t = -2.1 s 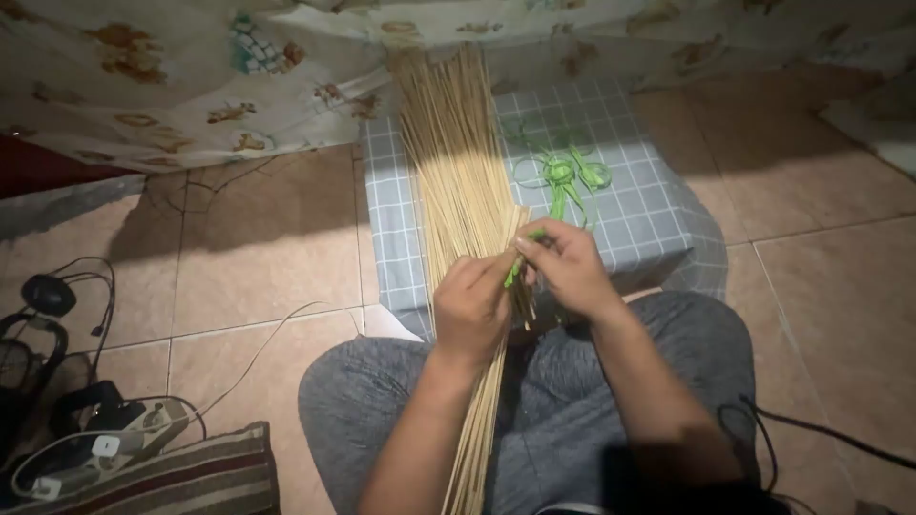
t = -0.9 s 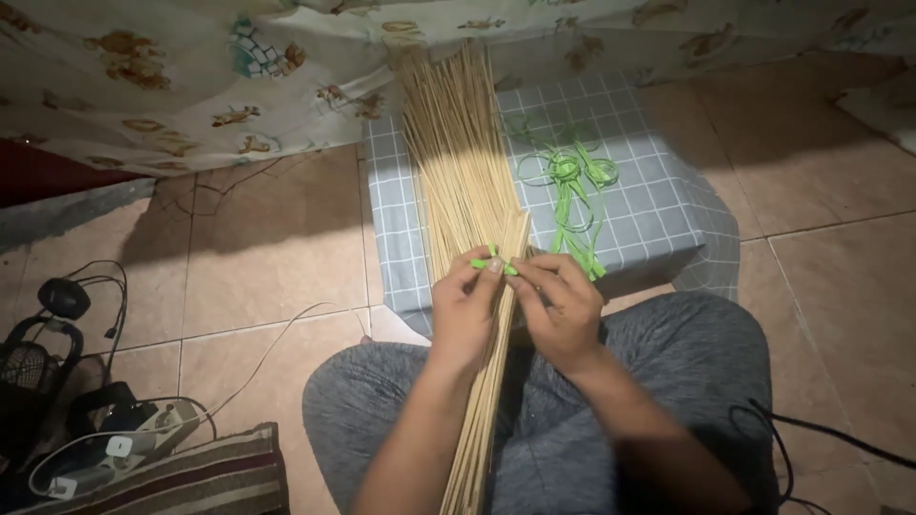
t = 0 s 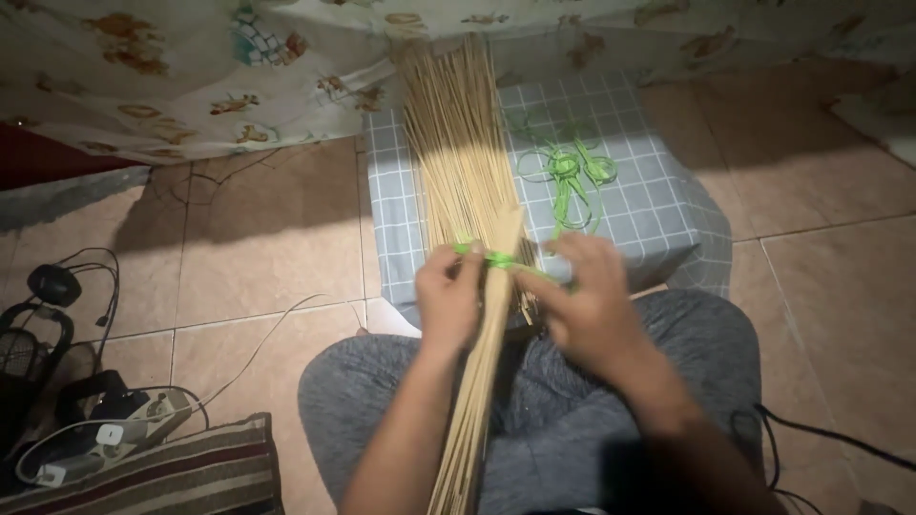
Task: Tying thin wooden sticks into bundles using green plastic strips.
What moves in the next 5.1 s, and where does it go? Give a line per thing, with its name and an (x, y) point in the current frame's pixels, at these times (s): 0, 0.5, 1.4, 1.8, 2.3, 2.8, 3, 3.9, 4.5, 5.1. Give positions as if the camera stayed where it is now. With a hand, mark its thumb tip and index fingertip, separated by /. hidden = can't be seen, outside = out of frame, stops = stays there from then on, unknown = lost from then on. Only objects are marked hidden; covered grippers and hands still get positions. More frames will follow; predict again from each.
bundle of thin wooden sticks: (479, 375) (673, 234) (632, 131) (649, 145) (650, 142) (648, 146) (648, 141) (616, 148) (619, 160) (619, 160)
bundle of thin wooden sticks: hidden hidden hidden hidden hidden hidden (432, 176) (418, 183) (416, 183) (405, 171)
left hand: (480, 250)/(486, 260) (336, 242)/(344, 230) (450, 251)/(420, 241) (449, 231)/(420, 243) (468, 236)/(433, 224) (460, 230)/(428, 213) (454, 222)/(425, 206) (440, 218)/(438, 214) (451, 224)/(409, 215) (445, 228)/(425, 204)
right hand: (544, 285)/(514, 272) (775, 268)/(805, 254) (641, 224)/(657, 199) (634, 214)/(657, 201) (633, 213)/(659, 200) (628, 218)/(654, 201) (630, 218)/(654, 201) (631, 224)/(660, 199) (592, 228)/(599, 199) (468, 286)/(479, 233)

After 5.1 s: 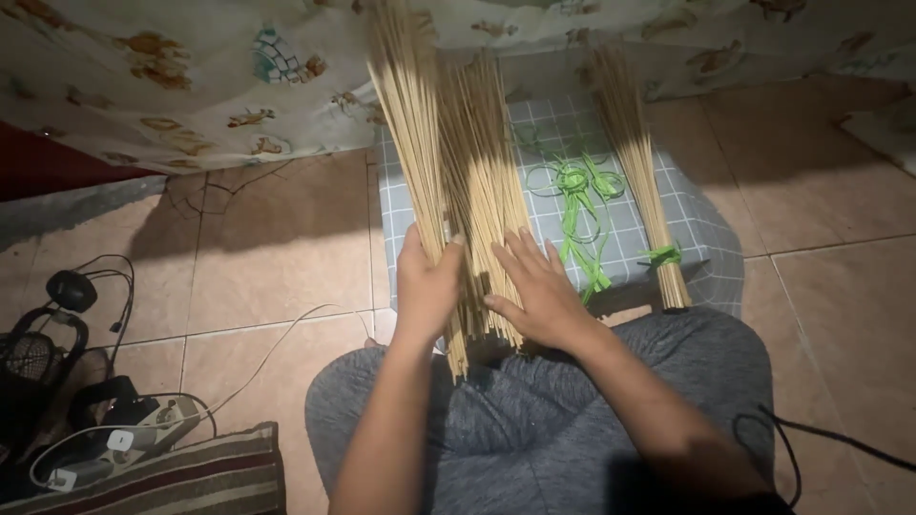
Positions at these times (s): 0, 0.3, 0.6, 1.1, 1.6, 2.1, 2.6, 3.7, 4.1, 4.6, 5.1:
bundle of thin wooden sticks: (424, 186) (418, 169) (398, 163) (407, 166) (422, 162) (409, 155) (426, 155) (282, 157) (411, 139) (417, 146) (524, 161)
green plastic strip: hidden hidden hidden hidden hidden hidden hidden hidden hidden (605, 243) (586, 236)
left hand: (462, 242)/(441, 218) (454, 236)/(460, 250) (440, 222)/(450, 235) (446, 225)/(453, 237) (459, 222)/(458, 228) (443, 232)/(441, 231) (448, 237)/(449, 227) (411, 208)/(408, 212) (447, 211)/(444, 221) (463, 219)/(467, 225) (549, 277)/(539, 259)
right hand: (482, 298)/(493, 246) (495, 291)/(496, 248) (495, 264)/(503, 239) (475, 279)/(474, 259) (499, 254)/(496, 247) (494, 285)/(513, 261) (512, 280)/(517, 272) (548, 245)/(551, 238) (630, 226)/(636, 217) (619, 218)/(613, 211) (616, 213)/(614, 204)

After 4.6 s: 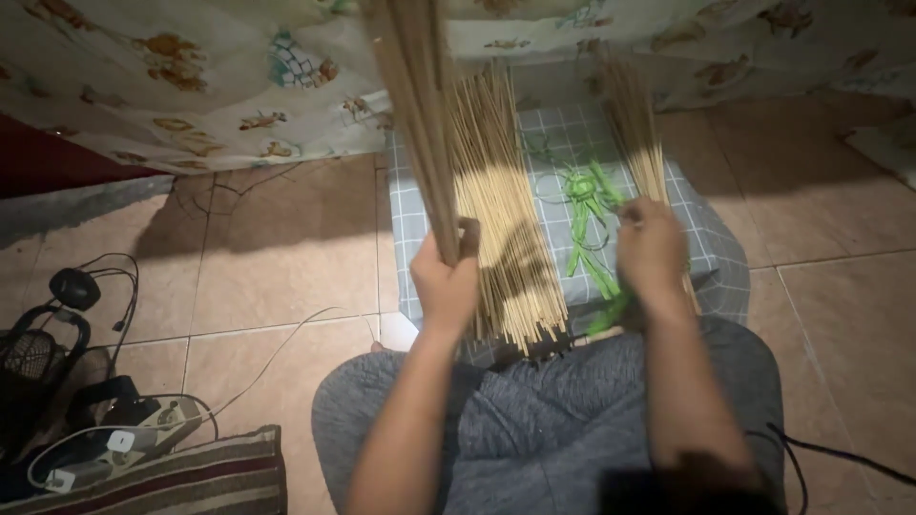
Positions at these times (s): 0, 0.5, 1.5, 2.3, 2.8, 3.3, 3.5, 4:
bundle of thin wooden sticks: (429, 150) (535, 167) (498, 167) (410, 144) (400, 162) (410, 167) (316, 174) (433, 140)
green plastic strip: (613, 250) (596, 243) (551, 257) (550, 240) (548, 240) (504, 272) (465, 286) hidden
left hand: (473, 223)/(477, 229) (559, 283)/(548, 265) (523, 268)/(521, 274) (447, 215)/(451, 223) (467, 228)/(476, 240) (484, 233)/(494, 234) (429, 219)/(427, 220) (460, 216)/(458, 219)
right hand: (627, 226)/(622, 219) (626, 221)/(624, 211) (586, 258)/(575, 203) (535, 278)/(548, 278) (547, 269)/(543, 271) (499, 292)/(502, 290) (601, 245)/(592, 232) (623, 240)/(615, 225)

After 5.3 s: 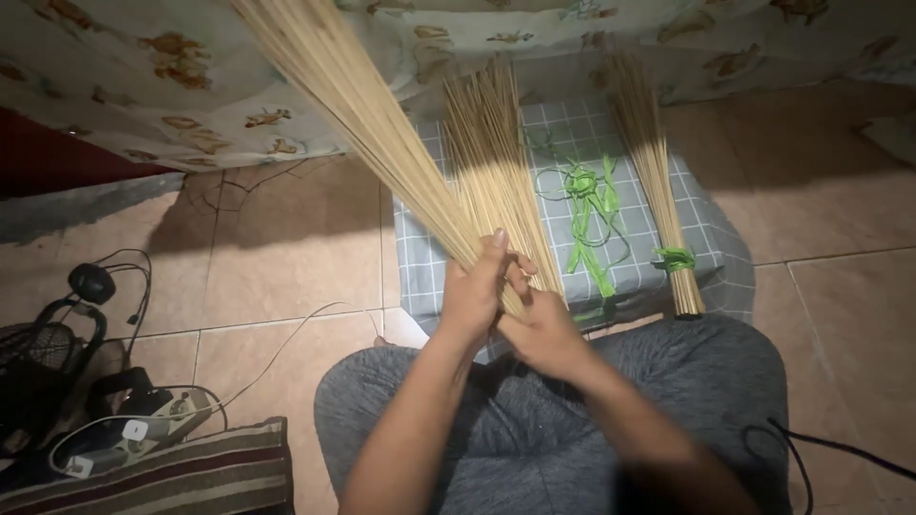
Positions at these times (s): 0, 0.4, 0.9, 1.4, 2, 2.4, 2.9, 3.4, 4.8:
bundle of thin wooden sticks: (394, 154) (413, 165) (329, 333) (333, 371) (351, 386) (365, 388) (280, 358) (338, 405) (305, 363)
green plastic strip: hidden (534, 291) (534, 291) (575, 292) (611, 286) (528, 263) (584, 319) (597, 364) (564, 343)
left hand: (505, 228)/(516, 274) (503, 255)/(400, 204) (521, 365)/(487, 354) (579, 379)/(540, 332) (586, 403)/(530, 382) (586, 355)/(607, 274) (514, 306)/(510, 229) (571, 390)/(523, 376) (494, 310)/(483, 315)
right hand: (500, 326)/(500, 330) (535, 307)/(543, 305) (540, 358)/(520, 318) (660, 345)/(530, 292) (580, 355)/(547, 353) (649, 259)/(591, 211) (633, 405)/(619, 393) (571, 303)/(559, 295) (610, 439)/(607, 442)

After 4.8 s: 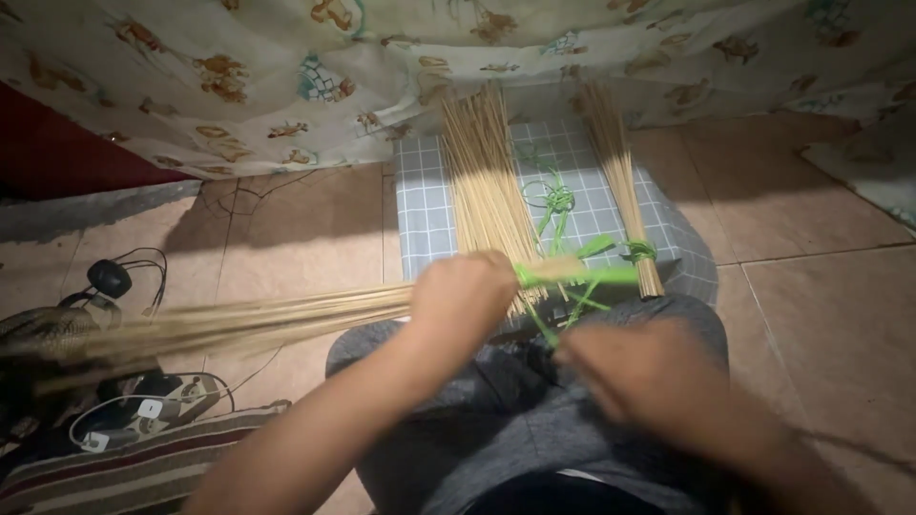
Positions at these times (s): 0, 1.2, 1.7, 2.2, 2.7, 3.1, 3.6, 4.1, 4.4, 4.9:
bundle of thin wooden sticks: (329, 309) (345, 323) (380, 340) (393, 340) (396, 349) (440, 384) (385, 386) (466, 416) (509, 382) (520, 346)
green plastic strip: (541, 280) (557, 322) (570, 359) (565, 352) (554, 345) (511, 296) (531, 366) (504, 321) (544, 303) (541, 271)
left hand: (487, 272)/(477, 277) (516, 331)/(505, 332) (532, 349)/(521, 356) (520, 337)/(521, 349) (528, 360)/(511, 357) (501, 276)/(517, 298) (553, 394)/(516, 352) (491, 283)/(524, 341) (536, 263)/(558, 299) (536, 255)/(541, 254)
right hand: (577, 360)/(575, 362) (592, 293)/(583, 282) (602, 283)/(580, 269) (565, 284)/(559, 279) (549, 281)/(544, 295) (556, 340)/(556, 355) (562, 364)/(547, 353) (514, 320)/(516, 333) (555, 300)/(562, 319) (542, 250)/(553, 273)

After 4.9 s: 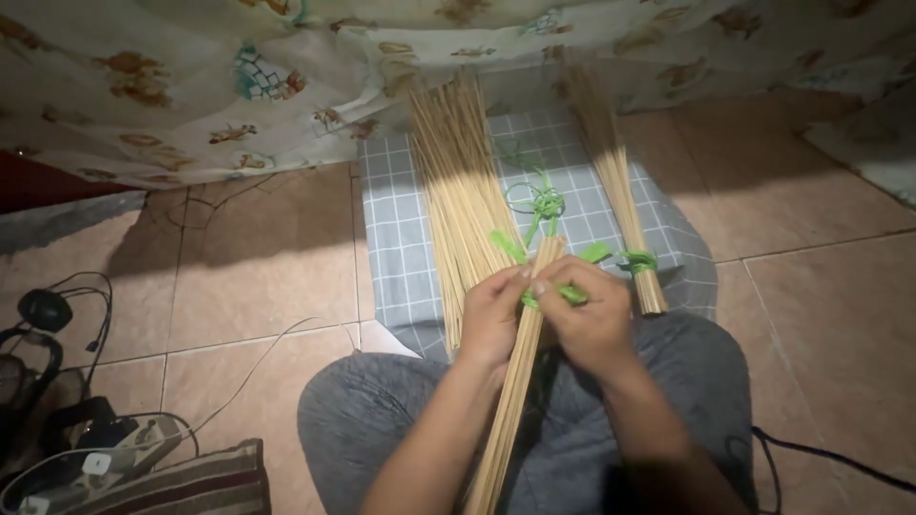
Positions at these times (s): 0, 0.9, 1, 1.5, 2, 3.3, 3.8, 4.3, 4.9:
bundle of thin wooden sticks: (512, 389) (495, 393) (492, 391) (487, 392) (487, 396) stops
green plastic strip: (532, 295) (516, 285) (517, 281) (528, 270) (524, 278) (510, 291) (508, 289) (502, 289) (507, 295)
left hand: (526, 276)/(532, 271) (503, 270)/(506, 263) (504, 272)/(507, 265) (518, 283)/(518, 273) (529, 291)/(525, 264) (505, 277)/(518, 268) (503, 275)/(506, 276) (501, 277)/(506, 281) (498, 285)/(498, 301)
right hand: (533, 278)/(546, 305) (520, 267)/(525, 256) (523, 265)/(528, 252) (526, 269)/(530, 253) (525, 291)/(536, 249) (519, 258)/(513, 257) (515, 290)/(532, 251) (517, 280)/(510, 275) (521, 278)/(519, 268)

